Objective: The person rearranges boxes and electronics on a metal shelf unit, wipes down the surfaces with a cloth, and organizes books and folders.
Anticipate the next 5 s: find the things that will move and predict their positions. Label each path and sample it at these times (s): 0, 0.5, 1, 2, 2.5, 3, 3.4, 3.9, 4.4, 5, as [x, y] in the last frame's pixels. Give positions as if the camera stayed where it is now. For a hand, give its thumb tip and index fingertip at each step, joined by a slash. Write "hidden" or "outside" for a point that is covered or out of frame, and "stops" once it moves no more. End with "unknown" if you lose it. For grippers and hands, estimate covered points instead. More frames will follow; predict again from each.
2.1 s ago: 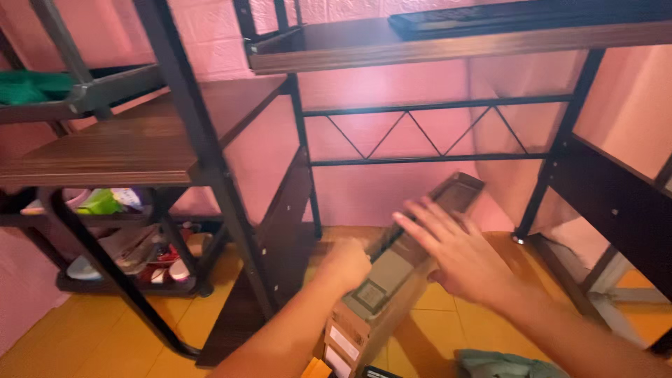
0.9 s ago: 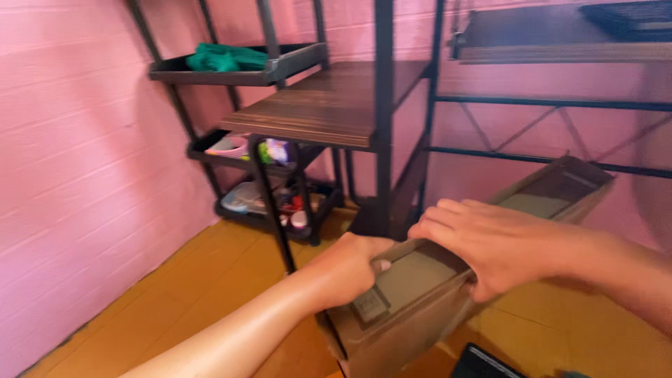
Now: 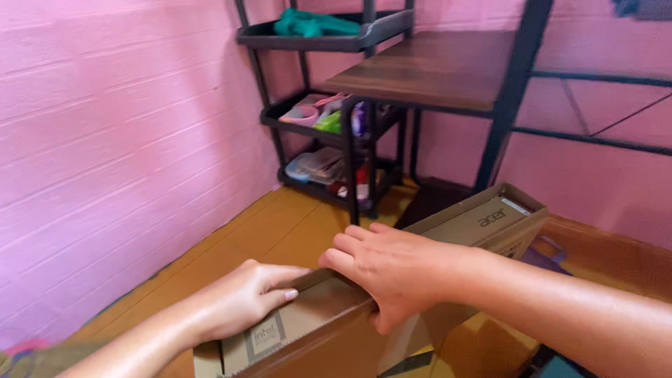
brown cardboard Acer laptop box: [378, 315] [307, 302] [324, 254] [384, 194] [383, 184] [385, 181] [394, 181] [393, 181] [392, 169] [394, 180]
left hand: [297, 295]/[320, 273] [226, 289]/[249, 269] [275, 242]/[285, 233] [360, 179]/[368, 167] [366, 176]/[359, 173] [353, 179]/[355, 168] [357, 175]/[364, 164] [365, 179]/[367, 155] [373, 189]/[371, 164] [430, 231]/[431, 179]
right hand: [383, 323]/[330, 269] [313, 313]/[256, 260] [339, 250]/[293, 219] [370, 194]/[402, 185] [383, 177]/[391, 173] [388, 181]/[388, 177] [386, 172]/[389, 173] [386, 164]/[386, 168] [390, 192]/[402, 164] [439, 237]/[434, 192]

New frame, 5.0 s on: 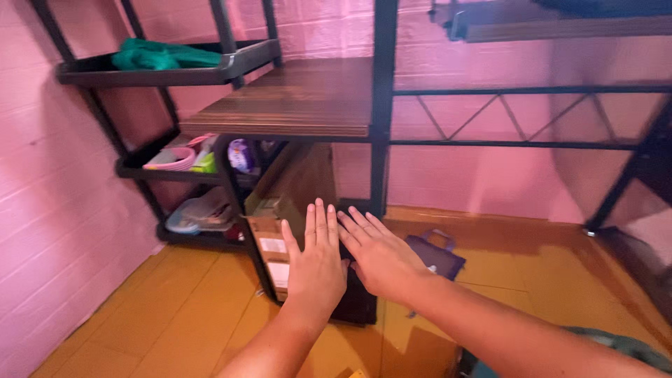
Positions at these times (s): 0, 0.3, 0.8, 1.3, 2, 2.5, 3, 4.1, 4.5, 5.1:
teal box: hidden outside outside outside outside [358, 365] [329, 300] [330, 227] [337, 223] [350, 232]
left hand: [344, 262]/[331, 207] [371, 272]/[356, 218] [472, 341]/[458, 266] outside/[585, 361] outside/[514, 342] [333, 353]/[324, 299] [312, 300]/[287, 277] [321, 249]/[301, 215] [326, 257]/[312, 217] [333, 235]/[317, 228]
right hand: [354, 267]/[337, 221] [387, 286]/[368, 236] outside/[471, 311] outside outside/[541, 339] [377, 350]/[345, 284] [336, 284]/[320, 243] [326, 244]/[323, 216] [334, 246]/[328, 220] [345, 252]/[335, 224]

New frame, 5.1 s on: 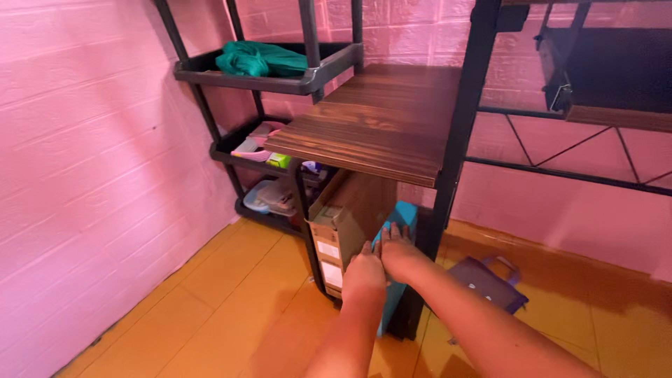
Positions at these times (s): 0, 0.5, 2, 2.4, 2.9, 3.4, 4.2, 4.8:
teal box: [396, 252] [396, 246] hidden [407, 209] [413, 183] [415, 177] [402, 192] [402, 192]
left hand: [379, 255]/[365, 244] [376, 258]/[380, 242] [417, 163]/[428, 159] [433, 164]/[431, 160] [420, 180]/[416, 174] [422, 186]/[421, 172] [400, 227]/[385, 194] [428, 306]/[413, 251]
right hand: [388, 269]/[383, 239] [383, 259]/[379, 237] [387, 225]/[392, 221] [386, 198]/[390, 197] [385, 192]/[389, 191] [372, 194]/[377, 190] [372, 261]/[369, 234] [427, 344]/[432, 295]

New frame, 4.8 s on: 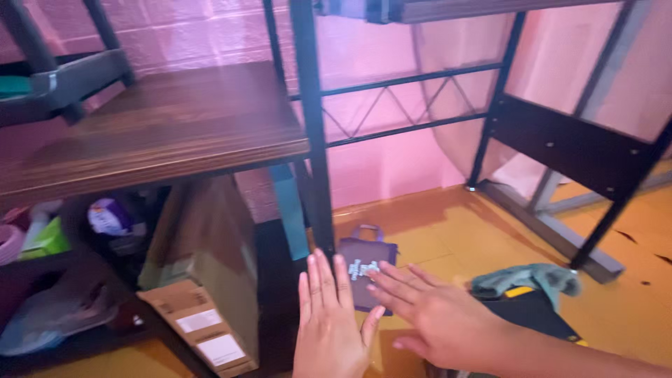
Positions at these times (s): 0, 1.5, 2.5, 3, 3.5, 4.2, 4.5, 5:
black computer mouse box: [452, 367] [449, 362] outside [216, 360] [226, 282] [232, 240] [236, 225] [240, 200]
left hand: [381, 303]/[334, 254] outside/[375, 277] outside/[157, 312] [259, 350]/[166, 326] [276, 330]/[207, 308] [268, 266]/[251, 234] [254, 266]/[250, 232] [258, 227]/[253, 209]
right hand: [400, 344]/[376, 288] [454, 372]/[392, 284] [259, 377]/[174, 315] [266, 337]/[198, 321] [267, 297]/[239, 258] [265, 266]/[254, 237] [270, 265]/[258, 244] [263, 235]/[256, 214]

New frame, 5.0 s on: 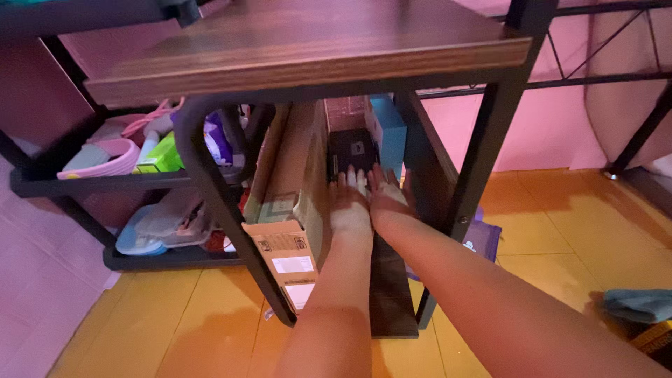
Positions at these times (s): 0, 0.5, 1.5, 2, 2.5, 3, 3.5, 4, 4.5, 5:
black computer mouse box: [352, 158] [351, 149] [350, 142] [352, 149] [354, 175] stops
black box with yellow trim: [656, 341] [656, 341] [656, 341] [656, 341] [656, 341] [656, 341] [656, 341] outside outside outside
left hand: [363, 190]/[359, 170] [360, 184]/[358, 162] [360, 171]/[357, 149] [362, 179]/[344, 158] [367, 263]/[368, 219] [452, 344]/[445, 290] outside/[636, 339] outside/[652, 361] outside/[460, 375] outside
right hand: [370, 200]/[364, 176] [377, 176]/[381, 160] [374, 170]/[371, 154] [364, 208]/[369, 176] [388, 296]/[381, 244] outside/[481, 311] outside/[643, 357] outside outside outside

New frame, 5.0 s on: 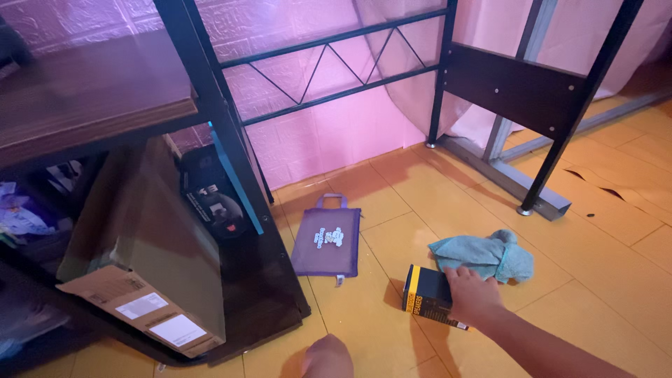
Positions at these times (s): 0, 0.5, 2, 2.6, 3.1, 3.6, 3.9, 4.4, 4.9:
black box with yellow trim: [435, 296] [428, 292] [378, 321] [391, 301] [352, 329] [272, 297] [260, 277] [245, 237] [241, 221]
small yellow and black box: hidden hidden [328, 336] [353, 300] [296, 346] [195, 315] [193, 287] [196, 238] [197, 221]
left hand: [330, 361]/[327, 348] [338, 355]/[336, 347] [352, 314]/[335, 290] [361, 296]/[351, 293] [322, 340]/[319, 334] [228, 319]/[216, 325] [218, 294]/[205, 298] [207, 244]/[209, 251] [208, 225]/[216, 234]
right hand: [456, 312]/[449, 269] [439, 311]/[434, 263] [400, 325]/[372, 292] [386, 350]/[394, 290] [347, 369]/[347, 331] [262, 337]/[268, 310] [246, 288]/[261, 284] [236, 230]/[244, 229] [233, 214]/[236, 217]

